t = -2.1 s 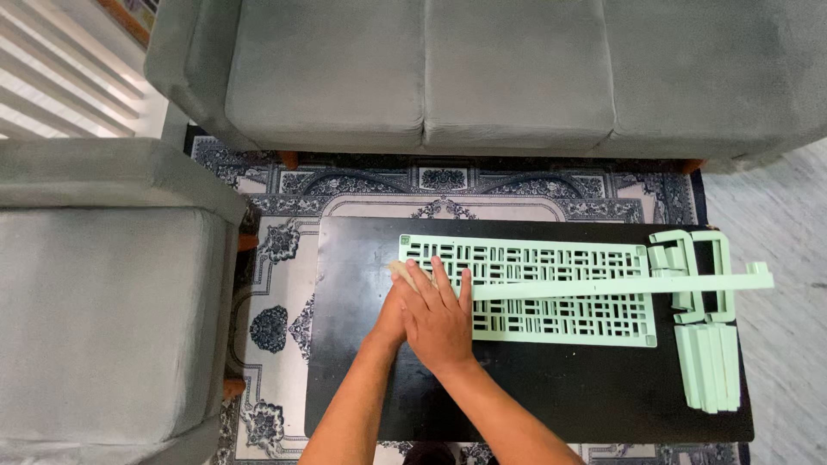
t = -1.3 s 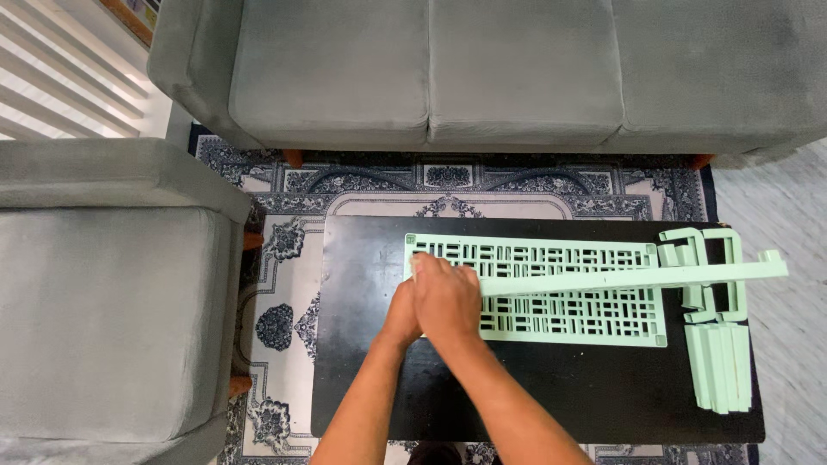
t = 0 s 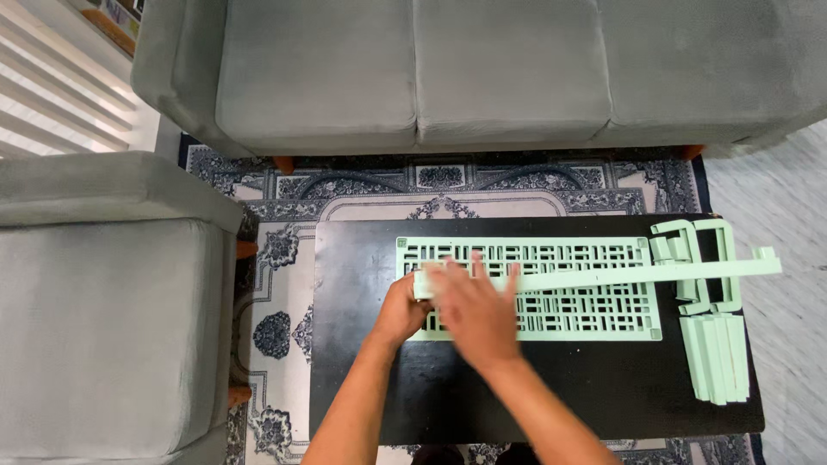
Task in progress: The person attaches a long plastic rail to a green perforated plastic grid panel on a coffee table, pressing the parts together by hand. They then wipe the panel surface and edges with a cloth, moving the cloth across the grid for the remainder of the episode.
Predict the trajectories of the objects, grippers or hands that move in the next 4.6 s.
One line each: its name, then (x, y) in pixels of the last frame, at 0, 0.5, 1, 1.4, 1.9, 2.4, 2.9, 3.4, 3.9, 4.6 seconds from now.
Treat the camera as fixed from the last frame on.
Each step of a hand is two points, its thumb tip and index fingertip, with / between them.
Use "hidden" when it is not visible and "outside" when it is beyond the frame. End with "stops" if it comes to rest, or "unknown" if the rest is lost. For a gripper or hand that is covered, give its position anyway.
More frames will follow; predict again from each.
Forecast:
green perforated plastic grid panel: (592, 279) (593, 275) (591, 276) (591, 278) (596, 282) (579, 271) stops
small beige cloth: (435, 274) (490, 265) (414, 262) (406, 265) (472, 276) (481, 261) (533, 262) (594, 262) (571, 261) (574, 272)
right hand: (445, 297)/(433, 268) (506, 288)/(496, 260) (418, 298)/(407, 265) (411, 276)/(407, 257) (463, 280)/(453, 259) (492, 279)/(472, 263) (530, 274)/(528, 251) (593, 272)/(588, 254) (518, 289)/(517, 270) (574, 280)/(556, 272)

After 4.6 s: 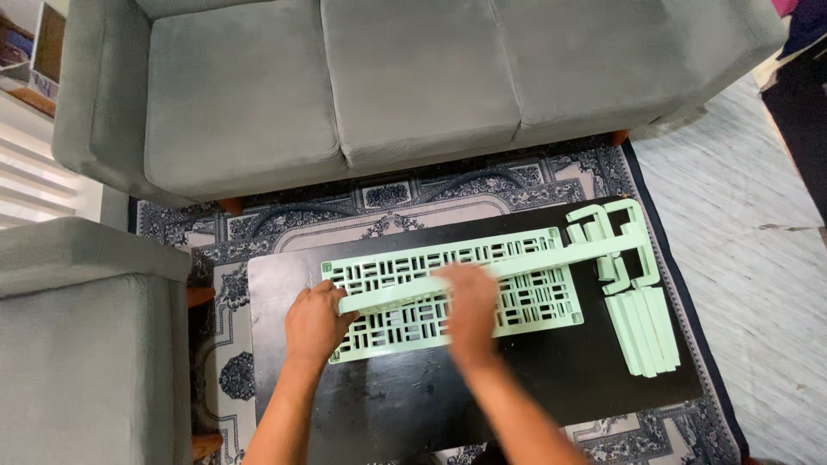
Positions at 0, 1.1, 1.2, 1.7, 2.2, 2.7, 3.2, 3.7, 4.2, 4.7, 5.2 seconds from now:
green perforated plastic grid panel: (481, 275) (480, 277) (478, 277) (480, 277) (474, 282) (468, 281) (473, 280) (470, 281) (468, 279) (481, 280) (477, 295)
small beige cloth: (452, 273) (580, 248) (545, 249) (615, 232) (617, 233) (598, 219) (605, 267) (567, 249) (632, 222) (636, 278) (605, 286)
left hand: (355, 316)/(344, 304) (461, 292)/(443, 288) (462, 292)/(442, 288) (462, 291)/(441, 289) (460, 295)/(440, 291) (457, 297)/(433, 293) (459, 294)/(437, 293) (460, 295)/(444, 279) (460, 293)/(440, 288) (476, 265)/(444, 239) (330, 322)/(321, 312)
right hand: (453, 280)/(436, 274) (586, 264)/(587, 233) (553, 259)/(533, 245) (621, 245)/(610, 224) (628, 244)/(615, 225) (612, 220)/(601, 218) (631, 255)/(619, 245) (542, 254)/(533, 250) (653, 237)/(646, 224) (653, 240)/(644, 237) (611, 252)/(606, 253)

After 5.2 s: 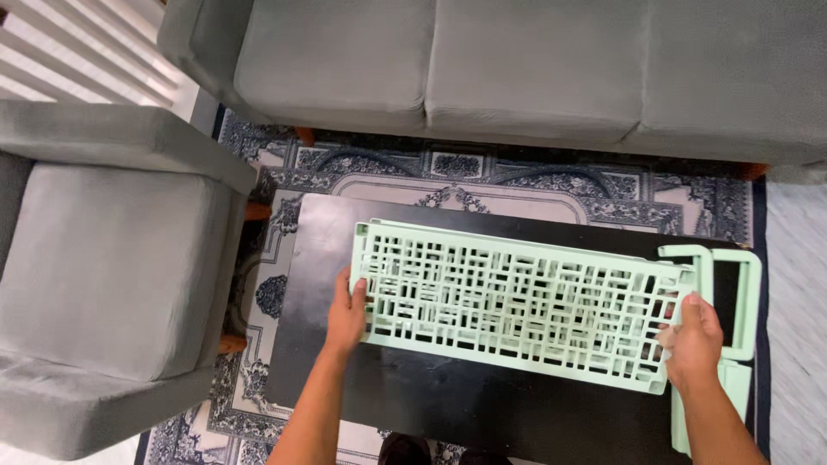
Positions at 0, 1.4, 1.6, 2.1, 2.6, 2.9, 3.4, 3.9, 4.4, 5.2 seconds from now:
green perforated plastic grid panel: (517, 302) (486, 289) (483, 289) (479, 287) (454, 273) (457, 274) (449, 278) (459, 272) (458, 275) (474, 275)
small beige cloth: (668, 336) (461, 238) (378, 224) (370, 240) (361, 220) (330, 246) (325, 209) (324, 259) (309, 305) (310, 290)
left hand: (360, 284)/(354, 271) (374, 310)/(355, 269) (375, 318)/(358, 269) (377, 316)/(351, 276) (352, 314)/(337, 263) (359, 317)/(336, 266) (351, 317)/(336, 266) (361, 317)/(331, 268) (349, 315)/(333, 266) (358, 316)/(348, 285)
right hand: (689, 302)/(682, 300) (430, 233)/(418, 213) (359, 241)/(352, 216) (377, 260)/(356, 247) (370, 233)/(359, 212) (333, 255)/(324, 242) (324, 218)/(315, 213) (333, 263)/(325, 260) (327, 318)/(316, 305) (319, 308)/(311, 304)

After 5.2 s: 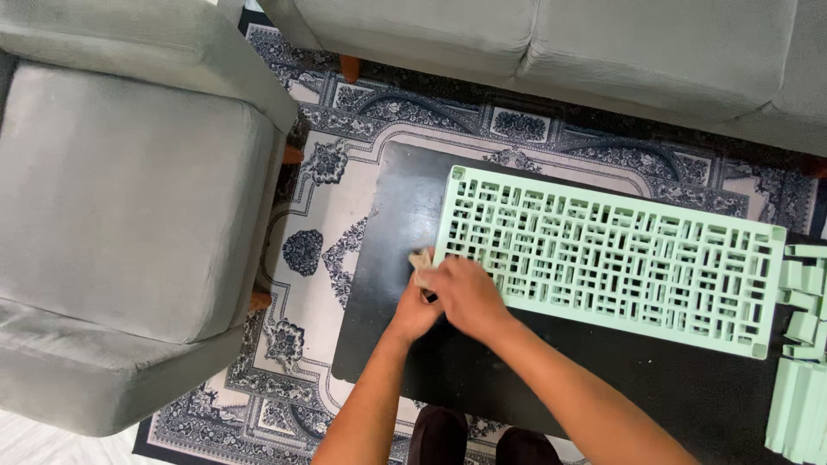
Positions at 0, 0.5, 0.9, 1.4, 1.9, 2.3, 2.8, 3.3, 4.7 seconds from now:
small beige cloth: (423, 262) (456, 177) (532, 190) (443, 228) (448, 216) (427, 273) (417, 284) (417, 265) (602, 193)
left hand: (454, 294)/(437, 257) (461, 283)/(433, 241) (453, 250)/(438, 226) (461, 259)/(440, 232) (466, 264)/(429, 236) (468, 288)/(430, 252) (460, 292)/(427, 255) (468, 289)/(432, 259) (474, 260)/(440, 221)
right hand: (435, 284)/(423, 278) (461, 181)/(462, 164) (545, 192)/(541, 176) (455, 245)/(441, 232) (473, 210)/(454, 196) (451, 274)/(433, 266) (443, 289)/(430, 288) (437, 260)/(424, 251) (587, 219)/(582, 179)

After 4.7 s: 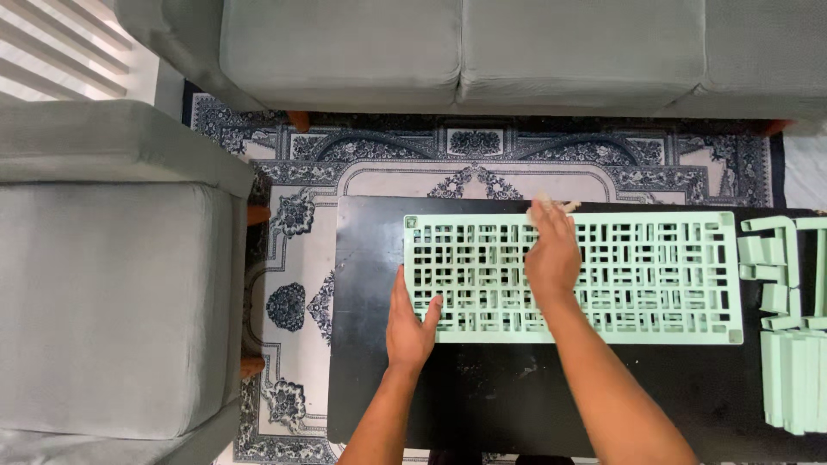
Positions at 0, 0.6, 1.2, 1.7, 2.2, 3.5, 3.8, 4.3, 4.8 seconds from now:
small beige cloth: (549, 209) (510, 209) (434, 211) (619, 210) (547, 212) (536, 202) (645, 209) (709, 213) (704, 206)
left hand: (438, 299)/(398, 265) (434, 298)/(395, 268) (440, 304)/(419, 270) (442, 298)/(429, 266) (536, 298)/(509, 260) (542, 298)/(518, 258) (542, 298)/(517, 259) (561, 287)/(538, 253) (562, 288)/(540, 253)
right hand: (541, 237)/(527, 199) (512, 236)/(502, 218) (437, 239)/(415, 214) (616, 244)/(602, 208) (557, 244)/(536, 214) (536, 244)/(519, 213) (670, 243)/(638, 213) (709, 218)/(706, 203) (707, 207)/(707, 201)

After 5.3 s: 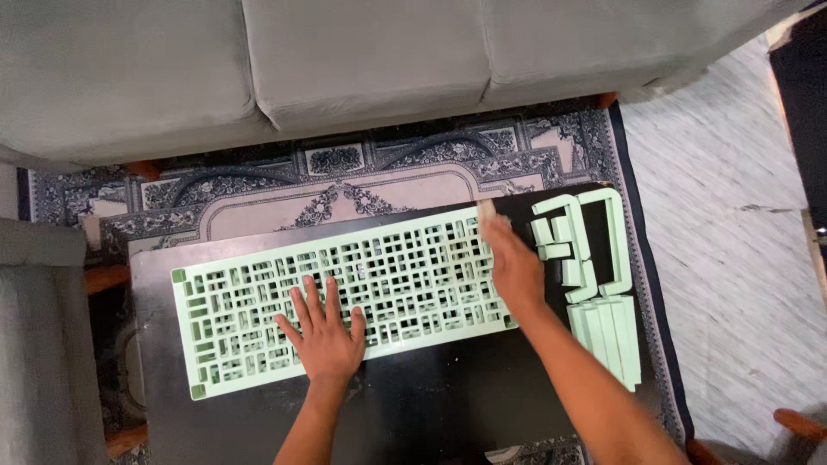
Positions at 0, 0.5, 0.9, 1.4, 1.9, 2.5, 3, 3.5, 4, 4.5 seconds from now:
small beige cloth: (487, 214) (484, 232) (478, 230) (493, 292) (472, 206) (441, 216) (496, 226) (493, 288) (516, 302) (489, 307)
left hand: (354, 311)/(328, 280) (356, 313)/(331, 281) (357, 316)/(333, 283) (353, 312)/(330, 281) (357, 314)/(333, 282) (358, 313)/(333, 281) (357, 312)/(333, 280) (356, 312)/(332, 280) (329, 350)/(299, 315) (324, 359)/(297, 321)
right hand: (497, 247)/(487, 229) (493, 249)/(489, 231) (493, 229)/(487, 214) (510, 312)/(499, 295) (478, 210)/(476, 198) (435, 231)/(416, 222) (510, 260)/(491, 232) (501, 302)/(498, 281) (508, 329)/(494, 301) (503, 338)/(488, 311)

